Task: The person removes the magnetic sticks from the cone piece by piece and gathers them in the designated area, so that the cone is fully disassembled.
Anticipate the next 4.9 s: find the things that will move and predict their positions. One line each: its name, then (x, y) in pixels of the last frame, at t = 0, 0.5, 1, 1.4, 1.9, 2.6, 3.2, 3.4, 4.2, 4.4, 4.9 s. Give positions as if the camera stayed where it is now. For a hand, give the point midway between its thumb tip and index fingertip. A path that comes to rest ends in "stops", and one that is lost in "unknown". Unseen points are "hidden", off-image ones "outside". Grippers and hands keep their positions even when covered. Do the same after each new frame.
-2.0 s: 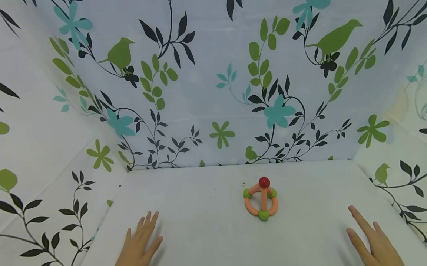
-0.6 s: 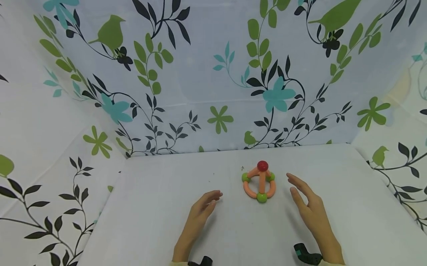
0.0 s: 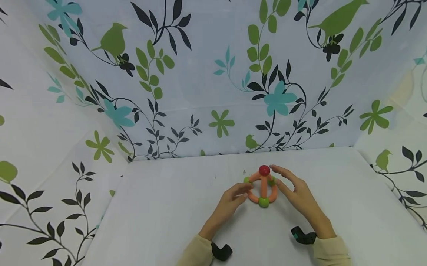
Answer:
red ball: (264, 171) (264, 171) (265, 176) (262, 180) (260, 184) (255, 189) (255, 190) (255, 191) (259, 189) stops
orange ring with three green balls: (260, 190) (260, 190) (261, 196) (260, 200) (259, 203) (254, 210) stops
orange magnetic stick: (264, 187) (264, 187) (263, 193) (258, 197) (254, 200) (247, 201) stops
orange magnetic stick: (269, 178) (269, 178) (271, 185) hidden hidden (263, 204) stops
left hand: (246, 189) (257, 194) (259, 200) (256, 204) (252, 205) (246, 203) (251, 201) stops
right hand: (269, 173) (264, 173) (261, 175) (257, 178) (253, 186) (247, 191) (248, 192) (248, 193) (250, 191) stops

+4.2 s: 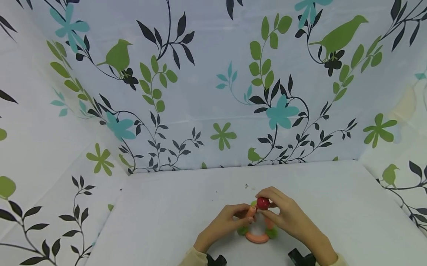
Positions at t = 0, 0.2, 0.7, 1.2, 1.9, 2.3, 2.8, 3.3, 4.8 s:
red ball: (263, 203) (264, 202) (264, 203) (270, 199) (286, 190) (293, 189) (298, 191) (295, 196) (294, 197)
left hand: (252, 214) (253, 215) (254, 214) (254, 215) (252, 215) (251, 215) (249, 216) (245, 223) (242, 227)
right hand: (253, 206) (254, 205) (253, 204) (258, 200) (277, 189) (286, 189) (290, 190) (289, 195) (288, 202)

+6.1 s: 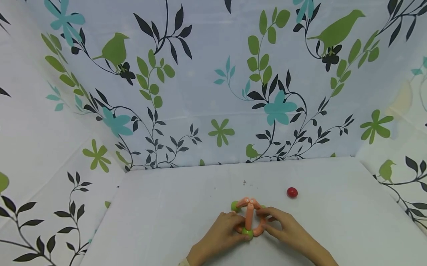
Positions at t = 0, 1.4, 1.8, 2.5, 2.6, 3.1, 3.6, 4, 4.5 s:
orange ring with three green balls: (250, 219) (249, 218) (249, 219) (243, 220) (242, 221) (239, 223) (237, 221) (236, 219) (234, 218)
orange magnetic stick: (250, 216) (252, 233) (254, 227) (275, 212) (277, 211) (284, 210) (287, 208) (288, 208) hidden
orange magnetic stick: (257, 205) (257, 205) (256, 205) (249, 207) (248, 208) (246, 211) (244, 211) (242, 210) (240, 211)
left hand: (246, 233) (247, 233) (248, 232) (238, 231) (237, 231) (233, 233) (230, 230) (229, 227) (226, 224)
right hand: (255, 219) (245, 233) (249, 231) (267, 212) (271, 211) (280, 210) (283, 210) (283, 207) (262, 207)

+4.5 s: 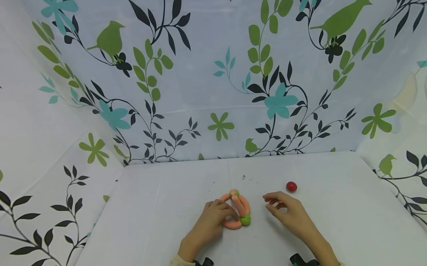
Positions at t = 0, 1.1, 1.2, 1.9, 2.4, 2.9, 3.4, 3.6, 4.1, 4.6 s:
orange magnetic stick: (239, 205) (241, 205) (241, 207) (247, 214) (262, 203) (283, 196) (300, 195) (308, 190) (316, 191) (319, 197)
left hand: (225, 219) (239, 219) (239, 219) (242, 217) (242, 220) (241, 223) (240, 224) stops
right hand: (261, 202) (235, 204) (234, 206) (240, 214) (254, 203) (278, 191) (296, 185) (304, 183) (312, 185) (315, 189)

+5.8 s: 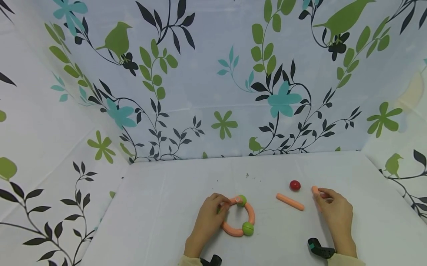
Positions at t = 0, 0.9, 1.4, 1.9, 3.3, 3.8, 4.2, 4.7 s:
orange ring with three green balls: (238, 218) (239, 221) (241, 222) (243, 227) stops
orange magnetic stick: (239, 200) (240, 203) (241, 206) (242, 209) (240, 215) (242, 215) (247, 209) (258, 195)
left hand: (226, 204) (227, 207) (227, 211) (227, 209) (237, 207) stops
right hand: (314, 192) (318, 190) (299, 184) (259, 196) (232, 215) (234, 216) (240, 211) (250, 195)

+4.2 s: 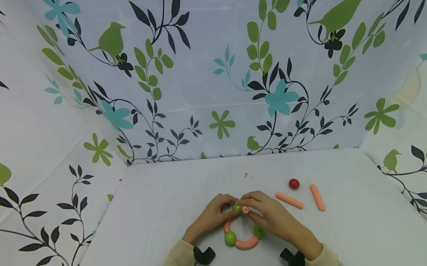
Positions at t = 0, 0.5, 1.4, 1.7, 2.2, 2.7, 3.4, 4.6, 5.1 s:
orange magnetic stick: (246, 209) (257, 194) (302, 166) (308, 167) (314, 170) (316, 179) stops
right hand: (238, 211) (248, 195) (296, 163) (303, 166) (309, 170) (311, 176) (312, 178) (305, 174) (280, 193)

